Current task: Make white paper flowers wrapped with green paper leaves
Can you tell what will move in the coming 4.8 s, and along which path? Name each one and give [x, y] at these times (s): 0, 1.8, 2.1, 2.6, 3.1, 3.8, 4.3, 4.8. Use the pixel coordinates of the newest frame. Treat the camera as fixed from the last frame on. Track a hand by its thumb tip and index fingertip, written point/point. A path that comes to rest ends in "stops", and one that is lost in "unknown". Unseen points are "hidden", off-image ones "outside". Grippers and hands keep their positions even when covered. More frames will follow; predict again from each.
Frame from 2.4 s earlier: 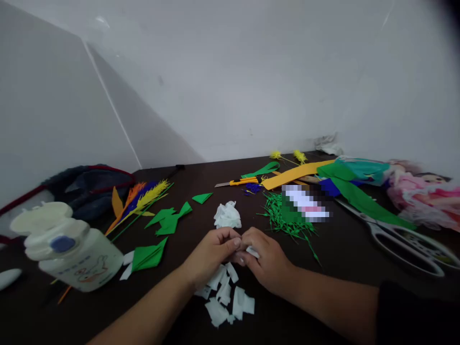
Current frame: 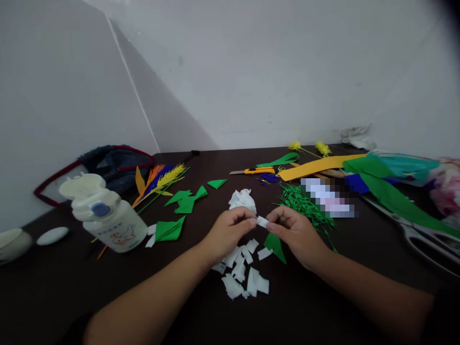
small white tissue piece: [262, 221] [257, 233] [257, 233] [258, 232] [256, 220] [254, 215] [253, 215] [263, 217]
left hand: [257, 221]/[259, 225] [258, 229]/[256, 234] [258, 229]/[257, 235] [257, 229]/[256, 234] [253, 216]/[249, 223] [249, 214]/[245, 223] [255, 221]/[253, 220] [252, 216]/[250, 222]

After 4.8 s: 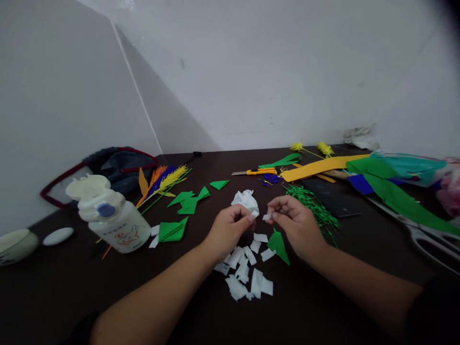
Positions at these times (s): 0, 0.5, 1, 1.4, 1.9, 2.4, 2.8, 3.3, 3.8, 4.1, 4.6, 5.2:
small white tissue piece: [267, 218] [260, 225] [255, 221] [257, 221] [255, 221] [255, 225] [254, 218] [258, 217] [257, 222] [257, 223] [258, 223] [257, 214]
left hand: [256, 217]/[254, 223] [263, 229]/[257, 230] [259, 222]/[250, 221] [258, 220]/[257, 217] [259, 222]/[256, 225] [258, 226]/[252, 234] [257, 220]/[261, 228] [257, 216]/[258, 230] [258, 218]/[252, 229] [262, 221]/[258, 234] [260, 219]/[253, 230] [258, 216]/[256, 228]
right hand: [272, 213]/[270, 207] [265, 222]/[260, 218] [262, 223]/[254, 220] [259, 222]/[259, 219] [261, 222]/[256, 223] [257, 231]/[248, 221] [264, 222]/[254, 218] [263, 217]/[258, 217] [259, 223]/[253, 222] [263, 228]/[260, 231] [265, 225]/[254, 221] [264, 219]/[255, 217]

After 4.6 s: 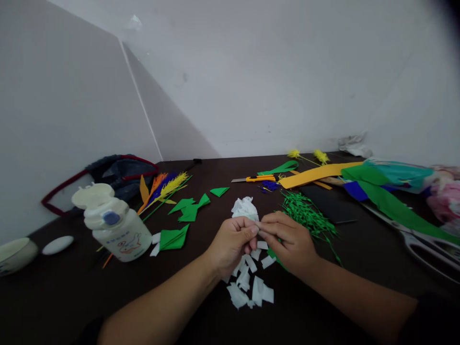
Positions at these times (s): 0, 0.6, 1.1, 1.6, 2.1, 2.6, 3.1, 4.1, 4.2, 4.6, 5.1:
small white tissue piece: [258, 230] [257, 221] hidden hidden hidden hidden hidden [259, 227] [267, 237] [309, 285] hidden
green paper triangle: [274, 255] [274, 255] [274, 255] [294, 246] [266, 228] [260, 226] [254, 217] [252, 220] [252, 222] stops
left hand: [260, 226]/[254, 237] [258, 223]/[256, 234] [272, 242]/[280, 236] [280, 241]/[282, 241] [266, 228]/[261, 215] [255, 217]/[253, 221] [261, 221]/[256, 223] [263, 226]/[262, 228] [264, 226]/[263, 227] [255, 221]/[256, 223] [256, 220]/[258, 224]
right hand: [265, 232]/[254, 227] [264, 225]/[255, 224] [281, 207]/[285, 213] [289, 200]/[293, 208] [267, 220]/[270, 226] [266, 212]/[268, 218] [264, 220]/[260, 219] [263, 222]/[262, 217] [262, 223]/[261, 218] [290, 253]/[284, 251] [311, 275]/[305, 288]

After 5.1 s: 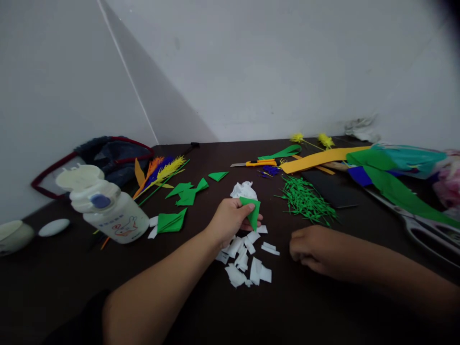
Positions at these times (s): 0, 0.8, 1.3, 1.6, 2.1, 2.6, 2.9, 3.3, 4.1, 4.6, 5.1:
left hand: [255, 205]/[257, 209] [264, 210]/[263, 212] [261, 208]/[263, 210] [262, 209]/[263, 212] [260, 211]/[261, 219] [258, 211]/[258, 226] [259, 212]/[262, 226] [263, 217]/[266, 230] [256, 205]/[260, 219] [268, 213]/[266, 219] [258, 211]/[257, 211]
right hand: [309, 259]/[303, 270] [259, 207]/[259, 197] [264, 201]/[262, 203] [264, 205]/[262, 205] [261, 209]/[261, 206] [261, 207]/[259, 212] [262, 208]/[262, 212] [260, 214]/[265, 212] [263, 202]/[257, 206] [264, 206]/[258, 207] [262, 211]/[261, 213]

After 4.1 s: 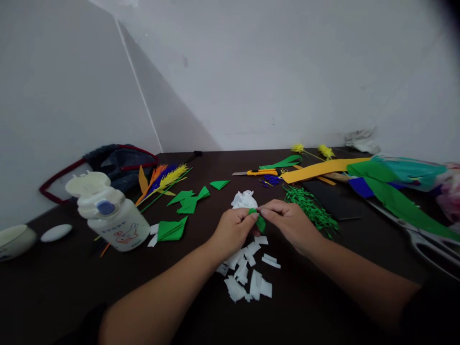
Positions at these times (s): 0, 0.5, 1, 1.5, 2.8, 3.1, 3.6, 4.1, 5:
left hand: [257, 215]/[261, 229] [268, 222]/[267, 229] [259, 221]/[258, 220] [265, 224]/[263, 229] [261, 220]/[262, 229] [257, 220]/[260, 222] [258, 223]/[258, 230] [259, 222]/[262, 233] [258, 225]/[256, 228]
right hand: [264, 212]/[258, 216] [265, 216]/[259, 217] [263, 220]/[262, 222] [263, 225]/[265, 223] [266, 219]/[259, 221] [265, 217]/[262, 218] [264, 221]/[258, 222] stops

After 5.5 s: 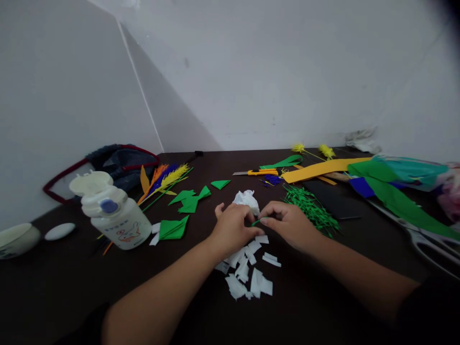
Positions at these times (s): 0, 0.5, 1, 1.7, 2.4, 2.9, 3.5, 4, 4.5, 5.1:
green paper triangle: [257, 222] [259, 219] [258, 220] [259, 222] [259, 224] [259, 220] [259, 230] [260, 240] [264, 242] [271, 231]
left hand: [261, 229]/[253, 225] [259, 224]/[257, 228] [260, 227]/[251, 227] [265, 230]/[257, 230] [260, 227]/[253, 229] [262, 227]/[256, 227] [270, 224]/[265, 230] [276, 227]/[268, 238] [277, 228]/[271, 239] [279, 227]/[272, 240]
right hand: [263, 220]/[260, 221] [263, 220]/[260, 220] [261, 221]/[258, 221] [263, 223]/[261, 225] [261, 225]/[257, 221] [262, 218]/[264, 224] [277, 202]/[263, 210] [263, 214]/[273, 223] [270, 217]/[269, 222] [270, 215]/[270, 222]

